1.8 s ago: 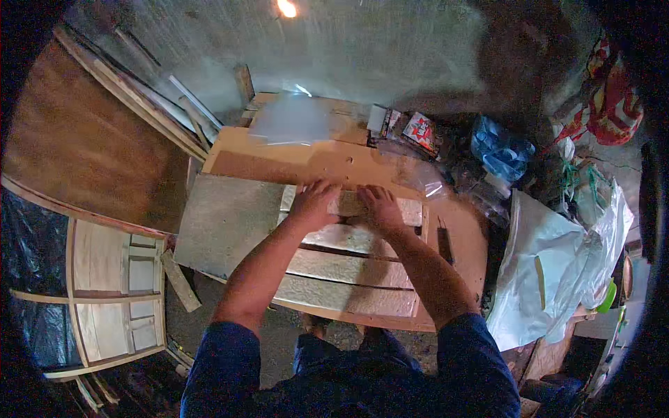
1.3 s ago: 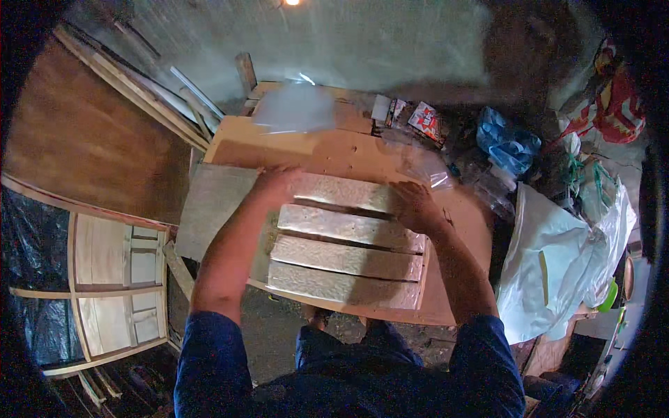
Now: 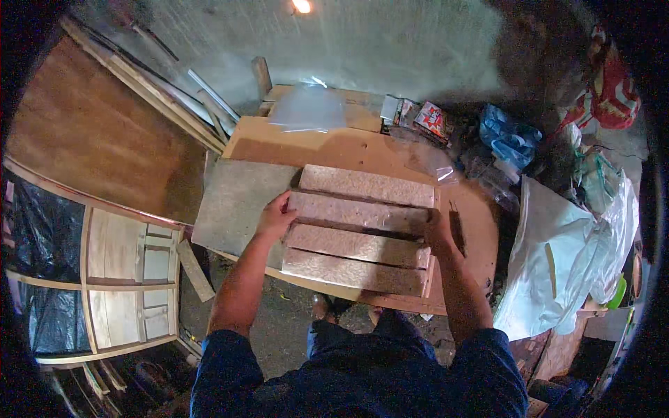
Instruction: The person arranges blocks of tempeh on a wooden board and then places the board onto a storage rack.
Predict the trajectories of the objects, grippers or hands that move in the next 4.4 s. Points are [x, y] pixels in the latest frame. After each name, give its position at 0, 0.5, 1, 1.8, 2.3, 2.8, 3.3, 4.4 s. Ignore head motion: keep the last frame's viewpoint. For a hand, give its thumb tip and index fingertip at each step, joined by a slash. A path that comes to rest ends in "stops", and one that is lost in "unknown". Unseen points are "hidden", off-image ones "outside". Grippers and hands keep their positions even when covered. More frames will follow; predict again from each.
left hand: [296, 212]/[289, 191] [294, 227]/[291, 204] [296, 223]/[289, 204] [302, 214]/[294, 194] [267, 263]/[257, 248] [277, 306]/[266, 295] [292, 308]/[281, 299] [297, 312]/[285, 299]
right hand: [412, 223]/[415, 211] [413, 225]/[419, 207] [415, 236]/[416, 226] [407, 226]/[415, 198] [379, 201]/[384, 176] [367, 224]/[362, 205] [357, 247]/[345, 230] [388, 236]/[379, 217]

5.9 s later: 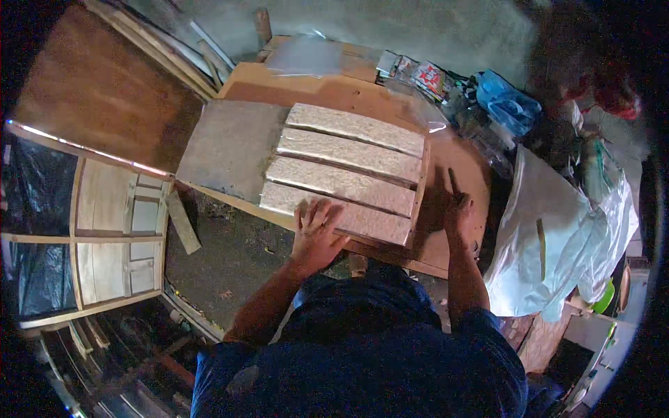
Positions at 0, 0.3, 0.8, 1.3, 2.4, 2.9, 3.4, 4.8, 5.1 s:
knife-like hand tool: [456, 188] [441, 199] [403, 203] [432, 199] [378, 222] [303, 203] [264, 207] [412, 232] [431, 233]
left hand: [345, 237]/[341, 208] [341, 230]/[335, 202] [333, 221]/[329, 193] [313, 220]/[304, 193] [285, 231]/[255, 211] [277, 247]/[249, 229] [274, 249]/[248, 232] [323, 247]/[306, 217] [325, 247]/[314, 216]
right hand: [453, 199]/[461, 196] [438, 214]/[447, 208] [405, 208]/[414, 206] [434, 221]/[442, 208] [393, 223]/[401, 210] [338, 200]/[346, 185] [295, 201]/[300, 186] [437, 233]/[444, 229] [446, 238]/[454, 235]

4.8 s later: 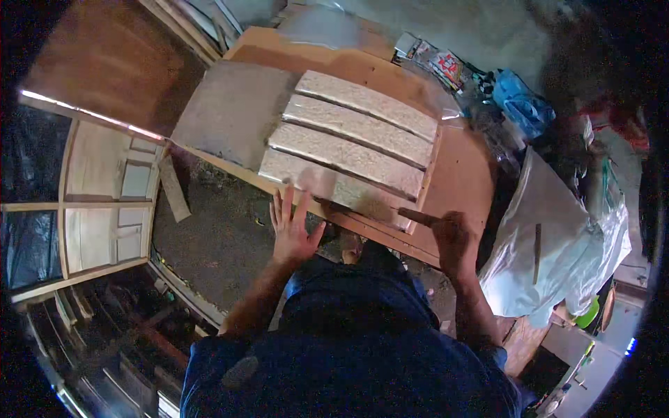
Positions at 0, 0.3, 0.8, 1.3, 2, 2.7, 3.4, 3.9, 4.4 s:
knife-like hand tool: [422, 218] [438, 222] [441, 225] [422, 182] [347, 138] [338, 131] [424, 169] [443, 185] [453, 188]
left hand: [322, 224]/[308, 190] [324, 224]/[316, 189] [323, 224]/[313, 189] [314, 222]/[298, 189] [311, 178]/[296, 154] [288, 200]/[269, 174] [307, 209]/[288, 180] unknown
right hand: [444, 223]/[451, 220] [452, 230]/[460, 227] [461, 227]/[469, 227] [428, 186]/[437, 178] [355, 144]/[364, 130] [348, 129]/[356, 118] [436, 174]/[440, 173] [459, 189]/[463, 190] [475, 189]/[480, 190]

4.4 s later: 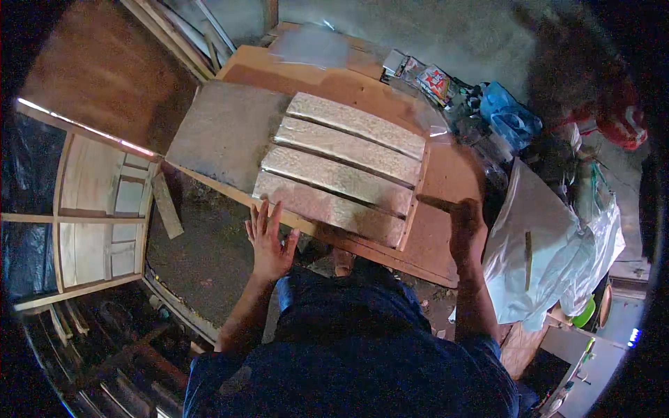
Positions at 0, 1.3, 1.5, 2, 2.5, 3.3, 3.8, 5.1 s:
knife-like hand tool: [440, 204] [339, 129] [317, 126] [355, 131] [418, 159] [448, 173] [446, 146] [344, 105]
left hand: [297, 231]/[279, 202] [272, 243]/[248, 219] [267, 244]/[244, 222] [268, 242]/[246, 220] [282, 238]/[261, 211] [294, 238]/[273, 210] [286, 241]/[266, 214] [267, 244]/[244, 221]
right hand: [461, 204]/[466, 205] [346, 131]/[353, 119] [323, 127]/[329, 115] [376, 127]/[383, 118] [433, 159]/[438, 155] [461, 178]/[465, 179] [465, 157]/[468, 154] [355, 103]/[362, 94]

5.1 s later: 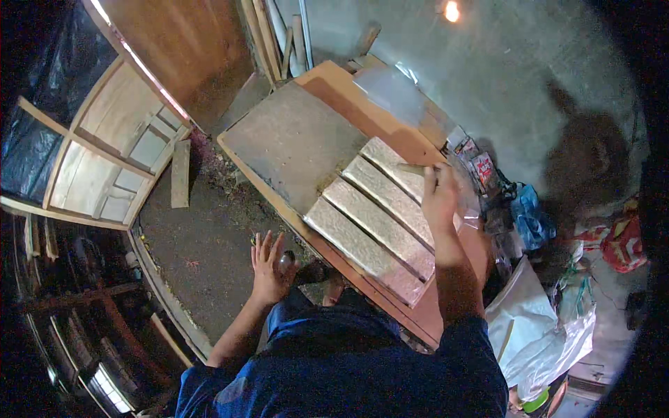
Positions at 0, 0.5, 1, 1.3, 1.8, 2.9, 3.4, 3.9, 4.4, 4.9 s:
knife-like hand tool: [417, 169] [412, 149] [449, 195] [467, 213] [475, 230] [450, 198] [438, 256] [403, 240] [381, 221] [381, 220]
right hand: [428, 172]/[435, 166] [423, 152]/[431, 148] [465, 199]/[472, 194] [476, 220]/[481, 217] [488, 238]/[489, 237] [460, 204]/[468, 199] [442, 275]/[438, 260] [411, 249]/[407, 232] [405, 233]/[385, 216] [405, 231]/[385, 216]

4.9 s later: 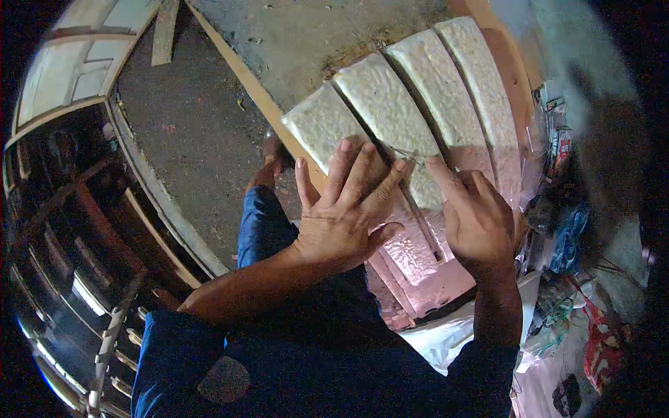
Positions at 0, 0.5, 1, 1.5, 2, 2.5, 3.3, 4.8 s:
knife-like hand tool: [426, 160] [412, 157] [451, 177] [479, 163] [479, 161] [477, 154] [466, 105] [472, 224]
right hand: [455, 198]/[437, 159] [436, 203]/[428, 154] [460, 222]/[461, 182] [480, 205]/[482, 173] [484, 205]/[484, 170] [492, 201]/[487, 162] [481, 153]/[478, 115] [476, 225]/[487, 218]

